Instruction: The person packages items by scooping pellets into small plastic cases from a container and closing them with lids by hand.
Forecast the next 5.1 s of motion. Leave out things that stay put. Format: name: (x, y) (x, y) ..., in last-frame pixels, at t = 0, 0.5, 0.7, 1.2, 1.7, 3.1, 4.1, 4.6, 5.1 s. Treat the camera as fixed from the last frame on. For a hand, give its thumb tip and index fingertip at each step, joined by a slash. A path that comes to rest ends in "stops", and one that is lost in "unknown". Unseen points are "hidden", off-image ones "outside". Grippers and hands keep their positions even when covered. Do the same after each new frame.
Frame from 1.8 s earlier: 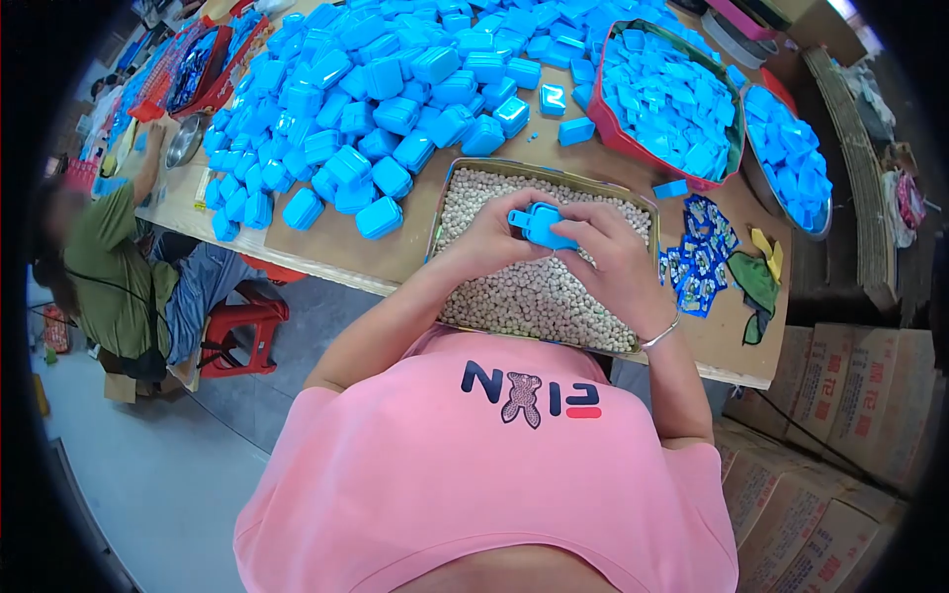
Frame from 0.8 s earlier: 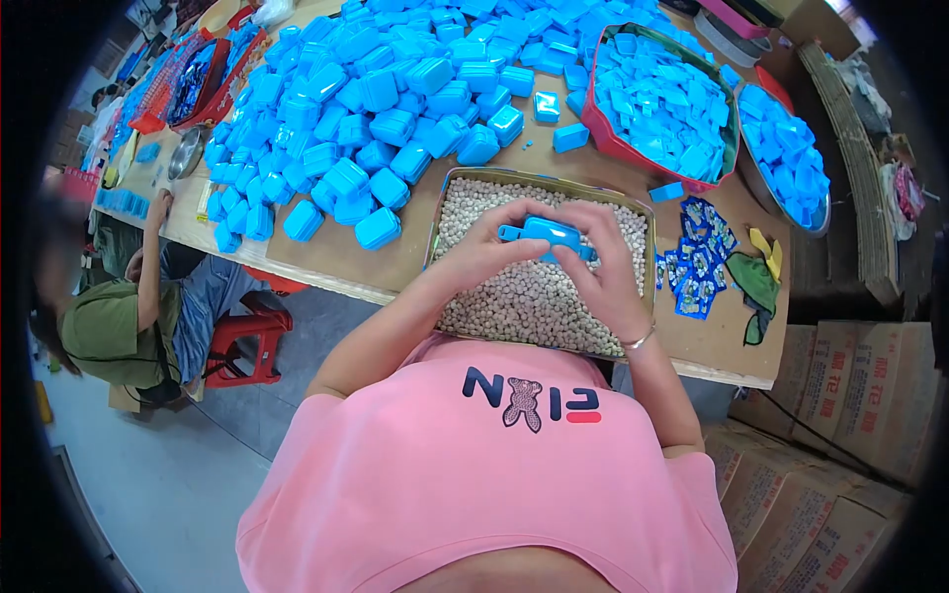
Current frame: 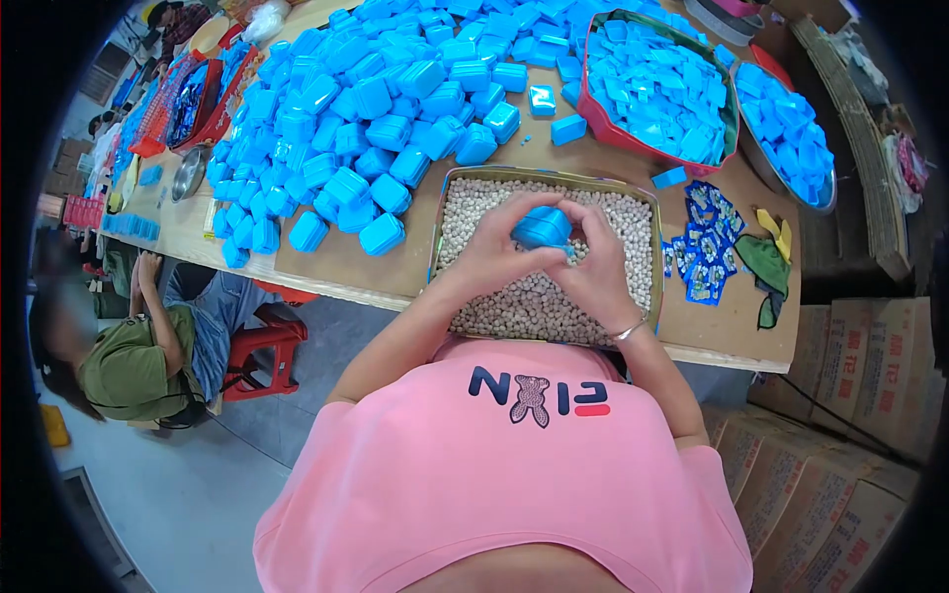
blue plastic case: (543, 228) (537, 238) (552, 227) (548, 230) (530, 245) (317, 43) hidden hidden hidden
blue plastic lid with handle: (543, 222) (536, 233) (553, 217) (552, 224) (530, 240) (316, 40) hidden hidden hidden
blue plastic case: (669, 178) (669, 178) (669, 178) (669, 178) (669, 178) (653, 211) (510, 239) (538, 266) (539, 269)
handful of beige pellets: hidden hidden hidden hidden hidden hidden (558, 302) (541, 268) (540, 269)
left hand: (558, 255)/(559, 199) (551, 249)/(548, 222) (563, 244)/(552, 189) (553, 249)/(556, 208) (553, 253)/(545, 214) (338, 40)/(315, 35) (508, 258)/(520, 211) (533, 292)/(543, 245) (535, 289)/(546, 245)
right hand: (546, 252)/(560, 203) (535, 263)/(557, 231) (553, 250)/(584, 217) (567, 247)/(562, 236) (561, 246)/(559, 242) (673, 231)/(673, 223) (559, 309)/(559, 290) (565, 271)/(560, 247) (584, 259)/(578, 241)

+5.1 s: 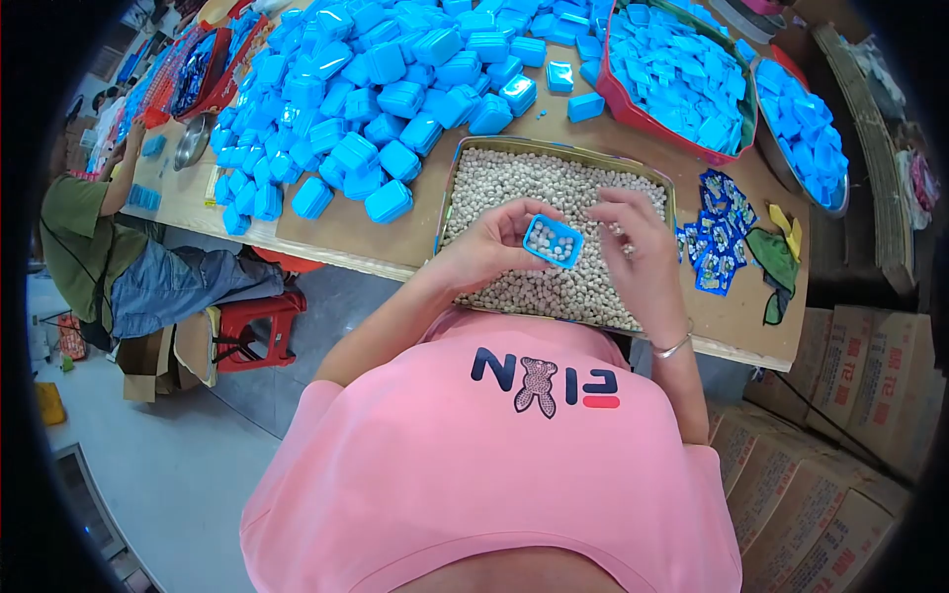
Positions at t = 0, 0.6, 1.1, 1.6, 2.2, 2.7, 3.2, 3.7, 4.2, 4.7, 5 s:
blue plastic case: (553, 242) (555, 246) (552, 233) (569, 190) (567, 198) (542, 170) (546, 151) (568, 193) (568, 191) (581, 195) (582, 203)
blue plastic inner tray: (584, 107) (584, 107) (584, 107) (584, 107) (584, 107) (575, 109) (600, 220) (583, 197) (577, 196) (579, 191) (572, 197)
handful of beige pellets: (553, 243) (553, 247) (547, 237) (557, 196) (567, 205) (548, 182) (551, 160) hidden hidden hidden hidden
left hand: (548, 263)/(560, 219) (550, 268)/(567, 225) (540, 248)/(555, 212) (567, 198)/(566, 180) (574, 197)/(576, 193) (560, 179)/(556, 166) (554, 184)/(551, 141) (573, 218)/(583, 183) (572, 211)/(582, 178) (566, 204)/(588, 169) (572, 207)/(585, 184)
right hand: (600, 235)/(595, 216) (574, 245)/(572, 235) (618, 240)/(619, 239) (614, 240)/(617, 237) (583, 213)/(592, 206) (586, 99)/(580, 94) (605, 214)/(610, 196) (594, 218)/(593, 171) (584, 220)/(585, 180) (599, 206)/(608, 208) (594, 212)/(602, 213)

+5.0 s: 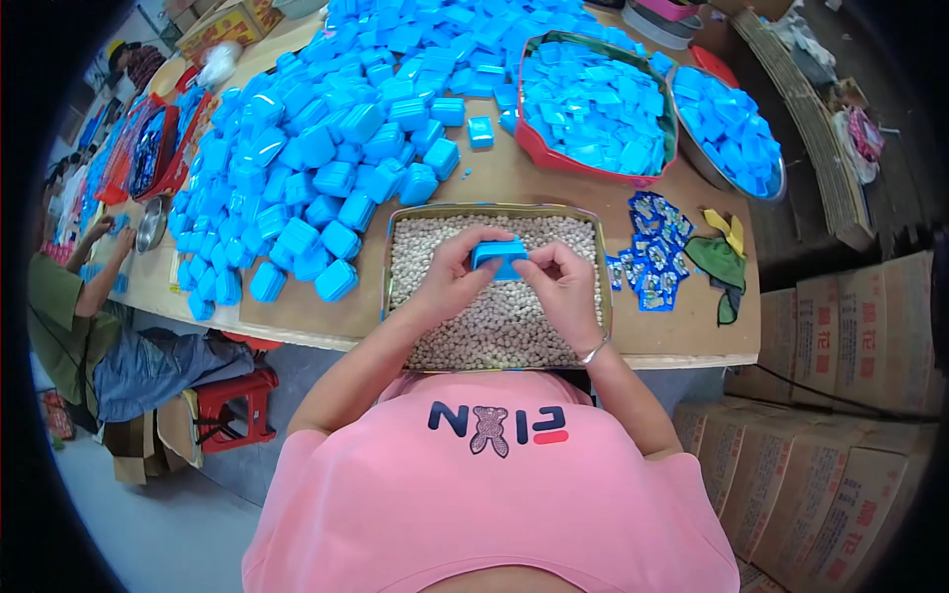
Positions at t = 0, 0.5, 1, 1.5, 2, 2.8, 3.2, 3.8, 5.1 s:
blue plastic case: (500, 264) (494, 253) (489, 249) (490, 256) (494, 249) (498, 255) (482, 247) (503, 263) (485, 250)
blue plastic inner tray: (500, 254) (494, 252) (489, 248) (490, 254) (494, 247) (499, 253) (483, 245) hidden (486, 247)
small dark blue printed packet: (614, 271) (614, 271) (619, 265) (615, 268) (581, 263) (496, 252) (481, 243) (494, 267) (480, 249)
left hand: (499, 264)/(507, 240) (494, 259)/(501, 234) (491, 259)/(498, 235) (489, 261)/(497, 238) (496, 267)/(505, 236) (505, 282)/(511, 238) (480, 230)/(489, 228) (507, 260)/(515, 251) (495, 257)/(497, 230)
right hand: (520, 265)/(528, 265) (650, 224)/(653, 224) (621, 263)/(628, 253) (605, 272)/(619, 268) (622, 274)/(627, 271) (516, 258)/(508, 232) (526, 137)/(530, 127) (583, 112)/(594, 104) (508, 246)/(493, 220)

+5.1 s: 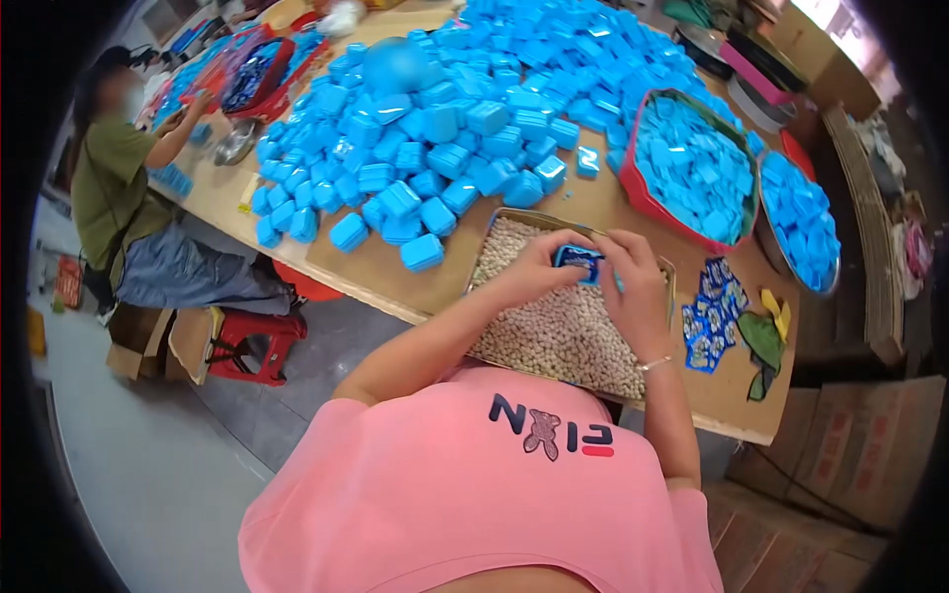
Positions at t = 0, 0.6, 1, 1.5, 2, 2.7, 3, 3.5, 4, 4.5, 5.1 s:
blue plastic case: (578, 265) (570, 261) (566, 260) (584, 264) (582, 275) (597, 279) (598, 275) (590, 268) (585, 277) (601, 265) (591, 269)
blue plastic lid with handle: (596, 255) (574, 245) (619, 295) (644, 280) (591, 271) (600, 268) (600, 264) (591, 263) (584, 273) (604, 257) (593, 263)
left hand: (586, 275)/(593, 252) (569, 249)/(587, 245) (576, 261)/(584, 251) (589, 291)/(602, 252) (592, 301)/(598, 266) (592, 285)/(607, 257) (593, 277)/(608, 250) (594, 294)/(609, 243) (590, 288)/(595, 261) (598, 277)/(596, 231) (598, 283)/(604, 242)
right hand: (606, 266)/(601, 240) (581, 280)/(586, 246) (612, 313)/(623, 297) (644, 302)/(653, 285) (601, 296)/(601, 267) (598, 291)/(608, 254) (607, 282)/(615, 253) (590, 291)/(614, 247) (584, 297)/(606, 268) (600, 289)/(628, 255) (619, 280)/(618, 268)

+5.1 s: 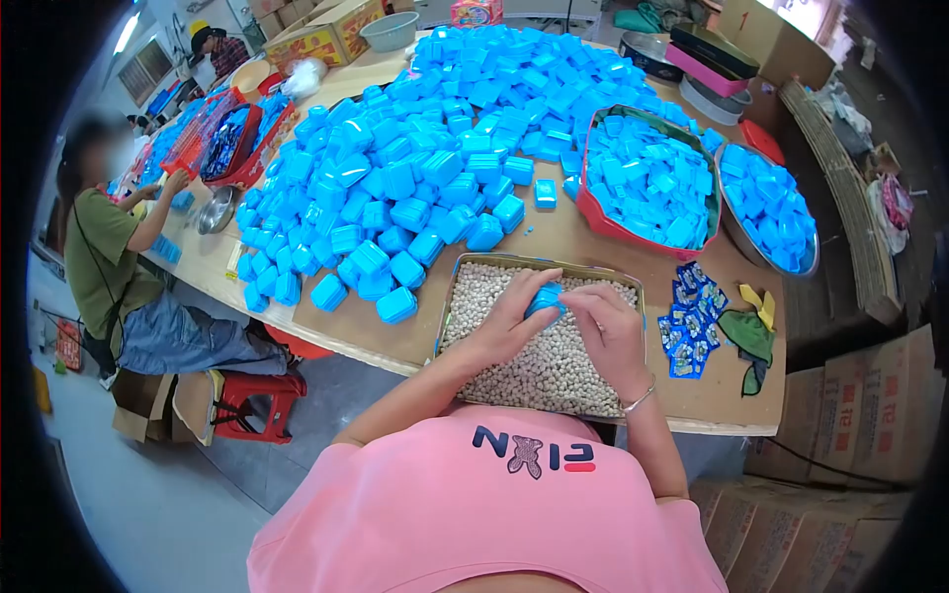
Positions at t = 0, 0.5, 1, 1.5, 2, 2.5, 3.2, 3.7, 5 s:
blue plastic case: (546, 302) (536, 313) (533, 322) (398, 143) hidden hidden hidden hidden hidden
blue plastic lid with handle: (547, 296) (536, 309) (533, 319) (397, 140) hidden hidden hidden hidden hidden
left hand: (557, 314)/(557, 274) (551, 322)/(553, 278) (549, 329)/(549, 302) (417, 144)/(393, 129) (368, 104)/(350, 87) (520, 269)/(511, 229) unknown
right hand: (573, 308)/(568, 299) (565, 315)/(564, 310) (556, 321)/(559, 323) (613, 328)/(614, 318) (621, 331)/(621, 326) (778, 232)/(790, 230) unknown

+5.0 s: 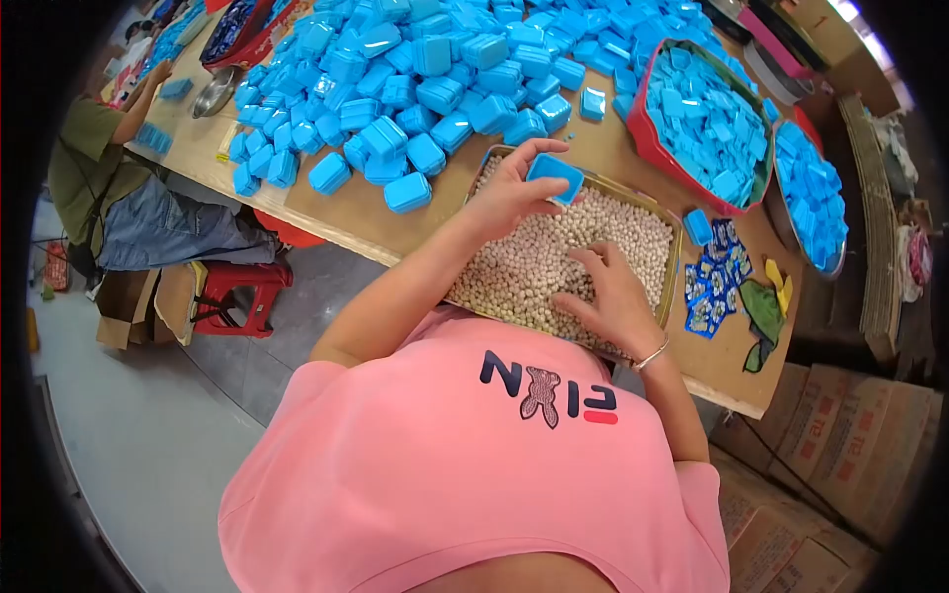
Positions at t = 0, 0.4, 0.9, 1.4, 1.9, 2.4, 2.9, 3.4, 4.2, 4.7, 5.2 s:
blue plastic case: (555, 179) (576, 237) (580, 223) (584, 243) (580, 224) (568, 208) (569, 188) (574, 207) (580, 224) (573, 208) (568, 205)
blue plastic inner tray: (593, 104) (593, 104) (593, 104) (593, 104) (593, 104) (593, 104) (589, 102) (597, 211) (583, 215) (573, 205) (569, 202)
handful of beige pellets: hidden (622, 280) (581, 226) (585, 246) (581, 227) (570, 211) (569, 191) (565, 204) hidden hidden hidden
left hand: (566, 183)/(567, 154) (576, 198)/(595, 217) (569, 182)/(594, 193) (582, 201)/(605, 225) (585, 213)/(597, 211) (577, 203)/(579, 194) (575, 214)/(579, 170) (582, 235)/(592, 197) (572, 218)/(589, 205) (568, 203)/(582, 192) (563, 201)/(576, 189)
right hand: (570, 292)/(577, 259) (606, 283)/(605, 276) (598, 293)/(608, 264) (607, 269)/(603, 247) (627, 287)/(625, 280) (672, 201)/(673, 195) (597, 101)/(601, 89) (604, 236)/(608, 217) (598, 224)/(601, 212) (743, 253)/(743, 252) (730, 232)/(736, 233)

